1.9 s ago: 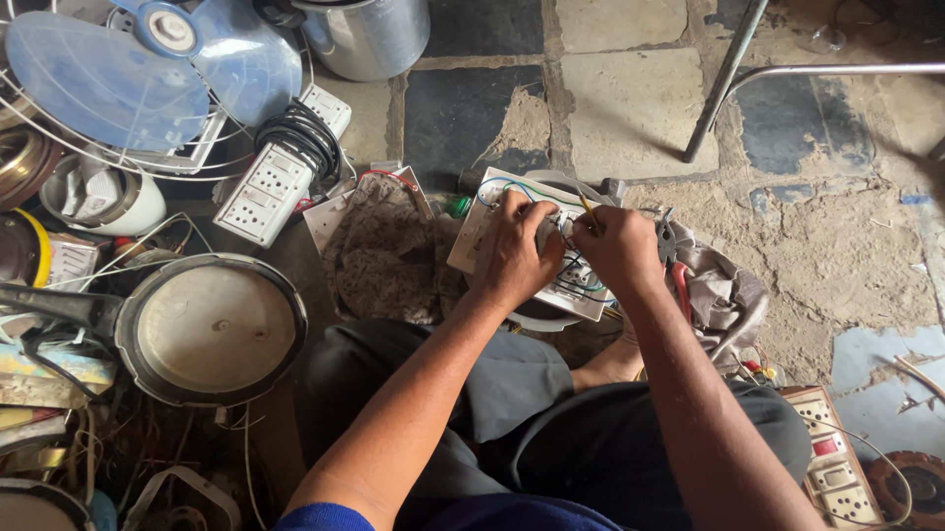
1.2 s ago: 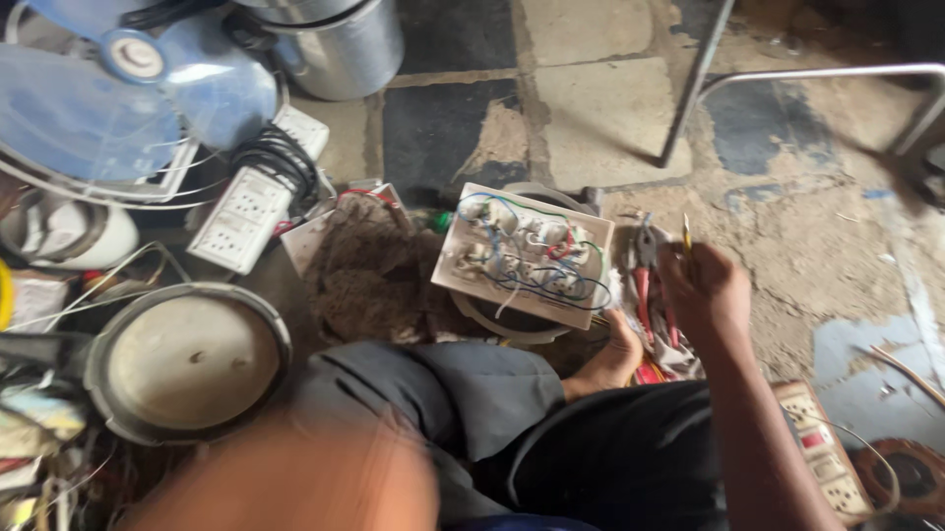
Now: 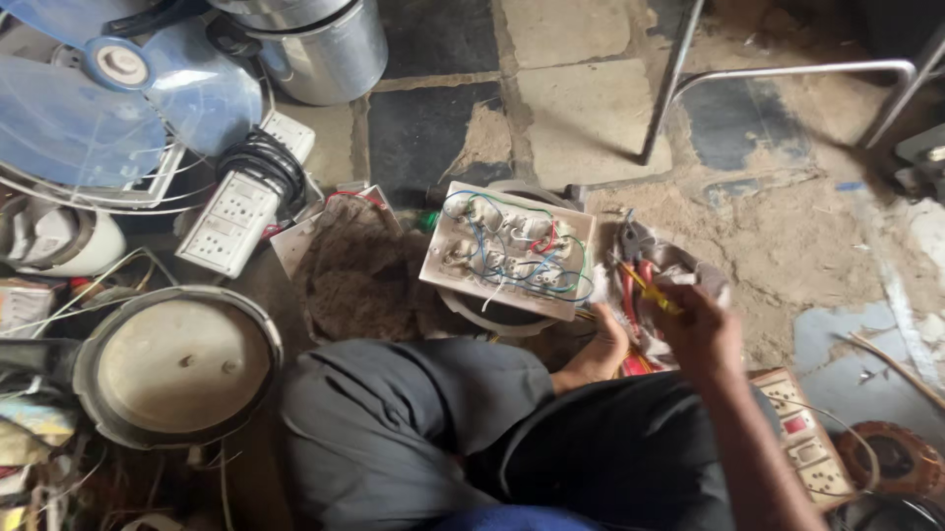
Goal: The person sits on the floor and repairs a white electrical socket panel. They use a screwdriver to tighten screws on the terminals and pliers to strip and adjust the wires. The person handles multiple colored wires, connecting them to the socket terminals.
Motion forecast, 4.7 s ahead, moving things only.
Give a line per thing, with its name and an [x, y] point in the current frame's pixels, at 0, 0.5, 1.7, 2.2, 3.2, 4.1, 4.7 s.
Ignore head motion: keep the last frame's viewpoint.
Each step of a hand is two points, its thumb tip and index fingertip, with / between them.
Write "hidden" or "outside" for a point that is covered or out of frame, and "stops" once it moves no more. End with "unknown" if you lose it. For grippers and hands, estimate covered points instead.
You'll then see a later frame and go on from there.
yellow screwdriver: [653, 294] [591, 188] [526, 183] [527, 185] [568, 247] [546, 220] [555, 224]
left hand: [622, 380]/[677, 398] [479, 224]/[491, 197] [449, 197]/[439, 179] [451, 197]/[442, 179] [516, 219]/[507, 211] [511, 215]/[507, 215] [514, 208]/[511, 194]
right hand: [652, 307]/[665, 290] [579, 197]/[590, 173] [512, 194]/[519, 181] [514, 190]/[512, 172] [544, 238]/[555, 229] [537, 230]/[548, 227] [543, 230]/[556, 229]

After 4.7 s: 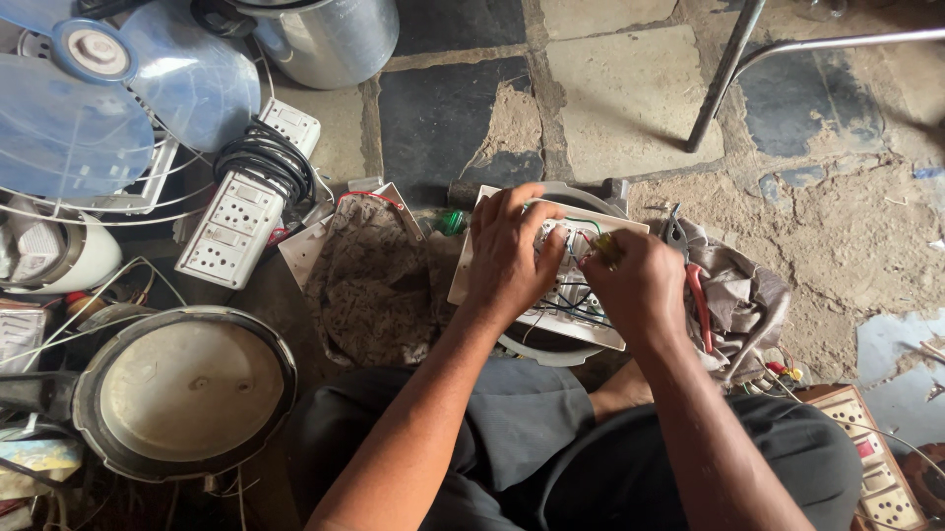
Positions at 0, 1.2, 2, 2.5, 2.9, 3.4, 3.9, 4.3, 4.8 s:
yellow screwdriver: [605, 246] [614, 276] [614, 276] [616, 276] [618, 275] [613, 278] [606, 262] [599, 250] [590, 241]
left hand: [561, 232]/[557, 215] [577, 254]/[561, 252] [579, 252]/[574, 244] [579, 247]/[563, 248] [579, 257]/[566, 240] [574, 249]/[568, 246] [484, 223]/[468, 200] [475, 219]/[473, 206] [474, 222]/[475, 206]

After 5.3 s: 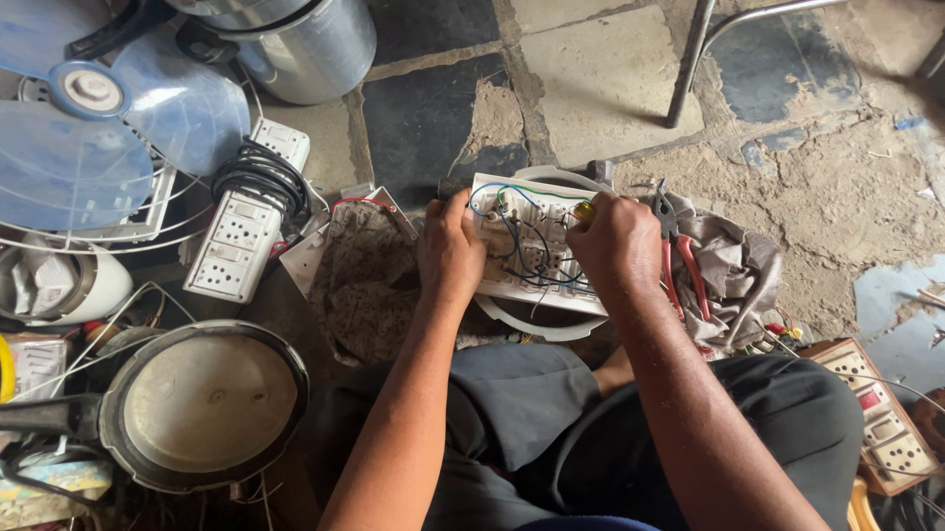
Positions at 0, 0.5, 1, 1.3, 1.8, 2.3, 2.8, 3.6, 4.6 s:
yellow screwdriver: [583, 212] [584, 213] [598, 227] [601, 250] [597, 252] [599, 254] [602, 255] [607, 247] [577, 206]
left hand: [465, 215]/[468, 191] [466, 216]/[468, 191] [471, 211]/[466, 185] [540, 225]/[545, 213] [560, 232]/[555, 226] [561, 244]/[548, 243] [558, 234]/[553, 227] [526, 222]/[498, 197] [471, 228]/[463, 211]
right hand: [581, 226]/[593, 215] [581, 224]/[591, 213] [590, 232]/[603, 227] [587, 244]/[586, 232] [581, 244]/[582, 232] [578, 251]/[580, 238] [577, 251]/[582, 239] [584, 239]/[592, 235] [583, 215]/[590, 207]

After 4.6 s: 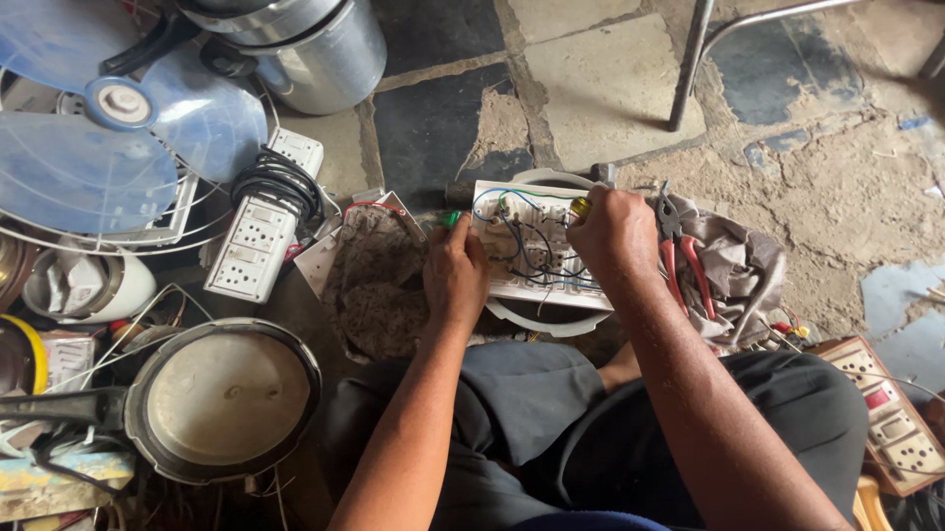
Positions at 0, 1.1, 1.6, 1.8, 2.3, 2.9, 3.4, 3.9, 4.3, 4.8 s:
yellow screwdriver: [579, 208] [594, 239] [593, 255] [599, 250] [605, 249] [601, 252] [606, 254] [603, 254] [601, 230] [584, 211]
left hand: [474, 232]/[467, 216] [519, 227]/[514, 193] [555, 231]/[549, 239] [558, 242]/[551, 241] [559, 238]/[554, 242] [554, 240]/[560, 226] [542, 235]/[546, 222] [544, 233]/[549, 217] [479, 209]/[464, 199] [470, 221]/[473, 198]
right hand: [585, 217]/[592, 209] [579, 236]/[591, 229] [577, 248]/[584, 239] [578, 246]/[585, 240] [582, 248]/[591, 242] [578, 248]/[584, 239] [585, 245]/[590, 235] [581, 245]/[590, 236] [588, 234]/[605, 235] [585, 221]/[593, 211]

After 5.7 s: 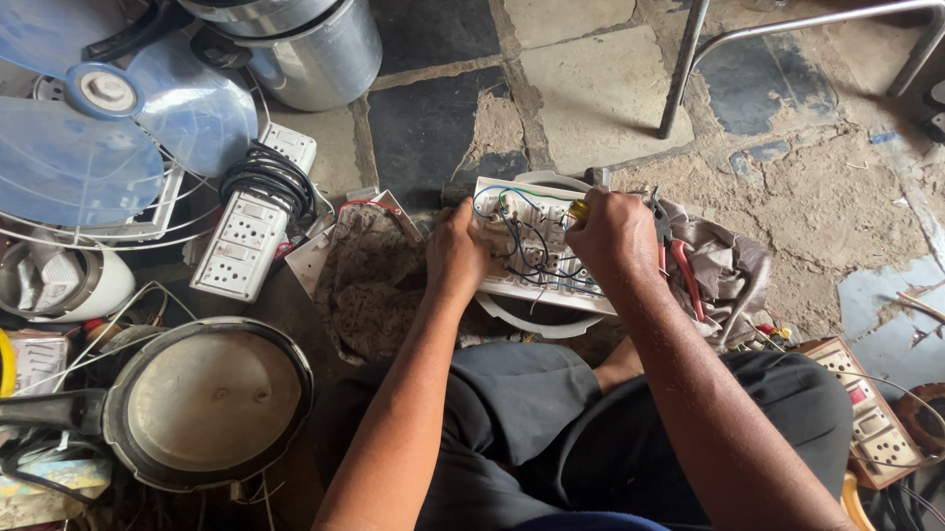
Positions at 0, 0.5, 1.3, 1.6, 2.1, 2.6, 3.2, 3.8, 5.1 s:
white socket panel with colored wires: [542, 245] [542, 244] [582, 238] [608, 252] [611, 251] [604, 249] [594, 256] [602, 261] [764, 259]
yellow screwdriver: [577, 211] [580, 209] [676, 248] [704, 259] [696, 248] [686, 242] [702, 280] [777, 318] [801, 258]
left hand: [471, 223]/[471, 198] [468, 223]/[470, 197] [474, 279]/[450, 233] [500, 296]/[473, 243] [504, 292]/[478, 240] [506, 284]/[482, 234] [494, 289]/[466, 235] [497, 307]/[464, 245] [675, 301]/[671, 220]
right hand: [581, 225]/[587, 216] [580, 219]/[589, 211] [644, 228]/[654, 216] [670, 235]/[678, 228] [667, 223]/[678, 213] [655, 217]/[662, 210] [678, 243]/[679, 221] [772, 337]/[799, 313] [807, 283]/[791, 246]

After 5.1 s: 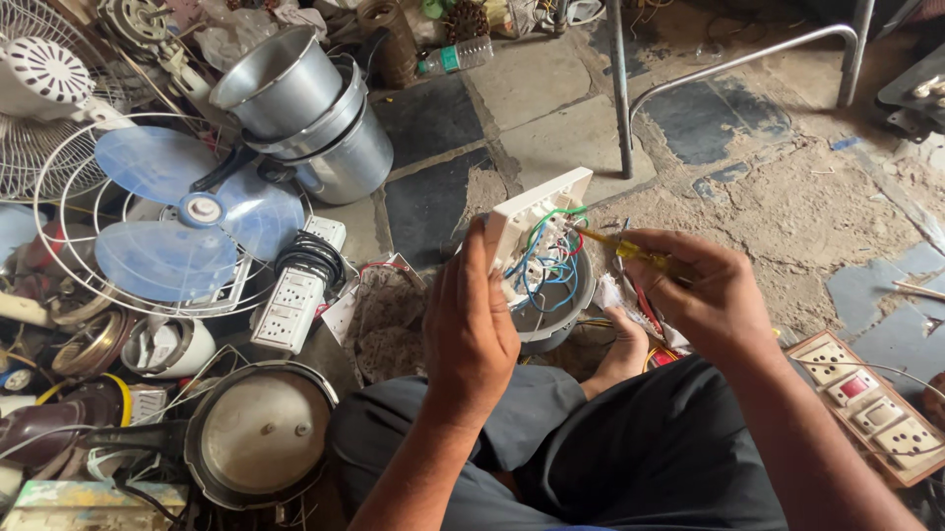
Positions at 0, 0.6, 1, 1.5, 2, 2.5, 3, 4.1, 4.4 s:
white socket panel with colored wires: [537, 239] [527, 246] [515, 265] [528, 276] [524, 273] [518, 271] [492, 267] [479, 282] [481, 282]
yellow screwdriver: [632, 251] [623, 260] [614, 249] [572, 248] [554, 234] [559, 235] [571, 262] [555, 274] [554, 274]
left hand: [497, 275]/[473, 223] [475, 281]/[453, 230] [431, 278]/[424, 241] [439, 301]/[427, 264] [444, 299]/[429, 260] [447, 302]/[432, 265] [428, 298]/[409, 261] [418, 312]/[398, 268] [420, 311]/[403, 268]
right hand: [637, 267]/[627, 244] [609, 268]/[608, 239] [618, 267]/[625, 248] [585, 259]/[581, 237] [577, 252]/[569, 230] [561, 245]/[561, 228] [561, 259]/[560, 231] [549, 286]/[543, 258] [543, 285]/[543, 264]

